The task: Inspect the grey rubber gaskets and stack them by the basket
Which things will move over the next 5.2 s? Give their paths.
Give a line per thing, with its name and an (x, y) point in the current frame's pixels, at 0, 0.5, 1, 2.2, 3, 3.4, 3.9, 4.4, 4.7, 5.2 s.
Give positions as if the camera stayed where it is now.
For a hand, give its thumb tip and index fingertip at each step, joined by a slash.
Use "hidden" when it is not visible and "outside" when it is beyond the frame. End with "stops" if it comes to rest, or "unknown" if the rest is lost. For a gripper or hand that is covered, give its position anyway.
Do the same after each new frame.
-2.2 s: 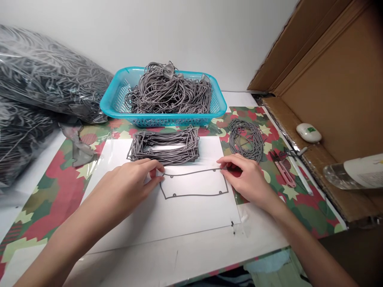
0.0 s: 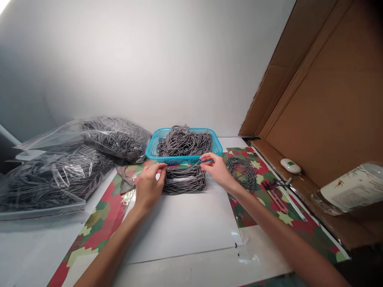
grey rubber gasket: hidden hidden hidden (236, 158) (196, 218) (196, 219) (195, 220) (195, 219) (195, 216) (196, 202)
left hand: (165, 169)/(168, 167) (168, 170)/(170, 166) (168, 172)/(170, 166) (168, 173)/(172, 166) (165, 178)/(164, 183) (169, 221)/(163, 226) (170, 216)/(164, 224) (171, 214)/(165, 223) (170, 208)/(164, 214) (167, 196)/(170, 197)
right hand: (201, 166)/(200, 161) (236, 176)/(231, 174) (241, 176)/(237, 177) (238, 139)/(238, 141) (221, 191)/(219, 192) (216, 197)/(213, 197) (215, 199)/(212, 201) (215, 199)/(214, 203) (215, 198)/(214, 202) (224, 192)/(220, 192)

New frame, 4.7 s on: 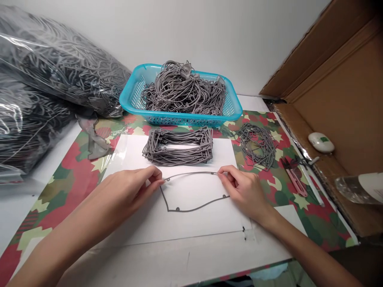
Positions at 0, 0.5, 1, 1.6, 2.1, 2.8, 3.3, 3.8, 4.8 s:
grey rubber gasket: (193, 191) (198, 180) (192, 192) (192, 192) (192, 192) (191, 193) (196, 192) (188, 171) (187, 143)
left hand: (160, 183)/(154, 189) (154, 172)/(159, 175) (156, 191)/(164, 188) (165, 191)/(162, 190) (162, 190)/(161, 193) (160, 190)/(160, 194) (159, 175)/(161, 184) (154, 144)/(147, 139) (158, 130)/(161, 127)
right hand: (221, 175)/(218, 178) (238, 172)/(234, 172) (233, 187)/(235, 203) (222, 187)/(223, 191) (223, 187)/(222, 191) (219, 187)/(219, 192) (230, 171)/(230, 177) (227, 147)/(229, 144) (219, 137)/(210, 128)

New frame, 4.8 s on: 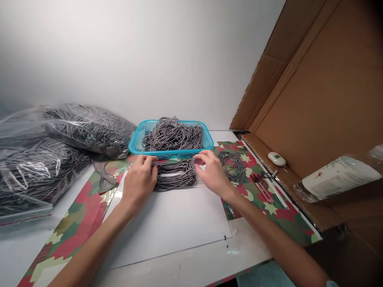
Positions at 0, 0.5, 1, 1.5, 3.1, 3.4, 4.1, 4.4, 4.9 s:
grey rubber gasket: hidden hidden (236, 152) (235, 135) (239, 123) (217, 149) (196, 231) (198, 232) (184, 220)
grey rubber gasket: hidden hidden hidden hidden (130, 193) (125, 199) (120, 198) stops
left hand: (155, 164)/(157, 162) (140, 162)/(141, 155) (140, 163)/(141, 156) (142, 163)/(142, 155) (141, 196)/(148, 205) (120, 196)/(111, 203) (160, 224)/(154, 223) (176, 243)/(175, 248) (159, 211)/(158, 222)
right hand: (199, 164)/(193, 158) (222, 159)/(220, 162) (245, 129)/(243, 133) (244, 110)/(244, 116) (256, 104)/(255, 111) (217, 129)/(217, 136) (205, 195)/(209, 190) (207, 200)/(206, 199) (202, 205)/(196, 208)

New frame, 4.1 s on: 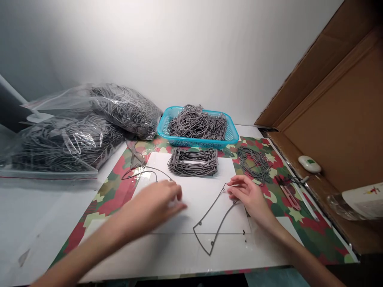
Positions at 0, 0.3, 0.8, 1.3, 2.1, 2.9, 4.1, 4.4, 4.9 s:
grey rubber gasket: (215, 218) (216, 220) (205, 206) (204, 200) (200, 196) (198, 197) (198, 199) stops
left hand: (182, 204)/(176, 203) (194, 224)/(193, 229) (182, 193)/(180, 203) (177, 185)/(178, 188) (173, 193)/(175, 195) (171, 192)/(176, 182) (176, 191)/(179, 196) stops
right hand: (228, 187)/(230, 182) (229, 192)/(226, 191) (225, 195)/(218, 197) (226, 199)/(219, 200) (229, 198)/(223, 200) stops

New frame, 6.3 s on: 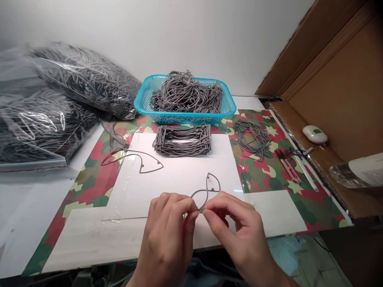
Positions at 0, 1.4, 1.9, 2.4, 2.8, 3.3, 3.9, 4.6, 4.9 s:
grey rubber gasket: (203, 198) hidden hidden (195, 191) (203, 189) (201, 188) (194, 194) (197, 193) (194, 196)
pink-handled thread snips: (288, 166) (288, 166) (287, 163) (302, 162) (302, 163) (256, 176) (220, 186) (238, 181) (235, 183)
right hand: (206, 212)/(204, 223) (297, 164)/(291, 165) (290, 174)/(288, 167) (302, 169)/(299, 161) (305, 164)/(299, 179) (251, 175)/(252, 190) (190, 197)/(197, 202) (212, 184)/(214, 194) (210, 185)/(212, 194)

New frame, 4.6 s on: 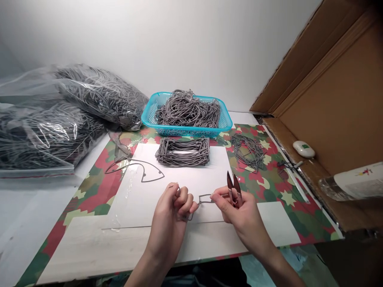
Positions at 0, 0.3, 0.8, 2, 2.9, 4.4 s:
grey rubber gasket: (196, 202) (194, 205) (197, 207) (195, 202) (196, 207) (207, 217)
pink-handled thread snips: (234, 191) (231, 193) (237, 191) (231, 195) (229, 194) (218, 217)
left hand: (185, 182)/(173, 203) (184, 179)/(174, 203) (196, 185)/(204, 196) (199, 196)/(207, 204) (206, 196)/(209, 193) (215, 190)/(208, 204)
right hand: (210, 193)/(212, 203) (208, 195)/(210, 204) (211, 195)/(210, 201) (204, 199)/(203, 195) (202, 194)/(199, 200) (212, 200)/(200, 204)

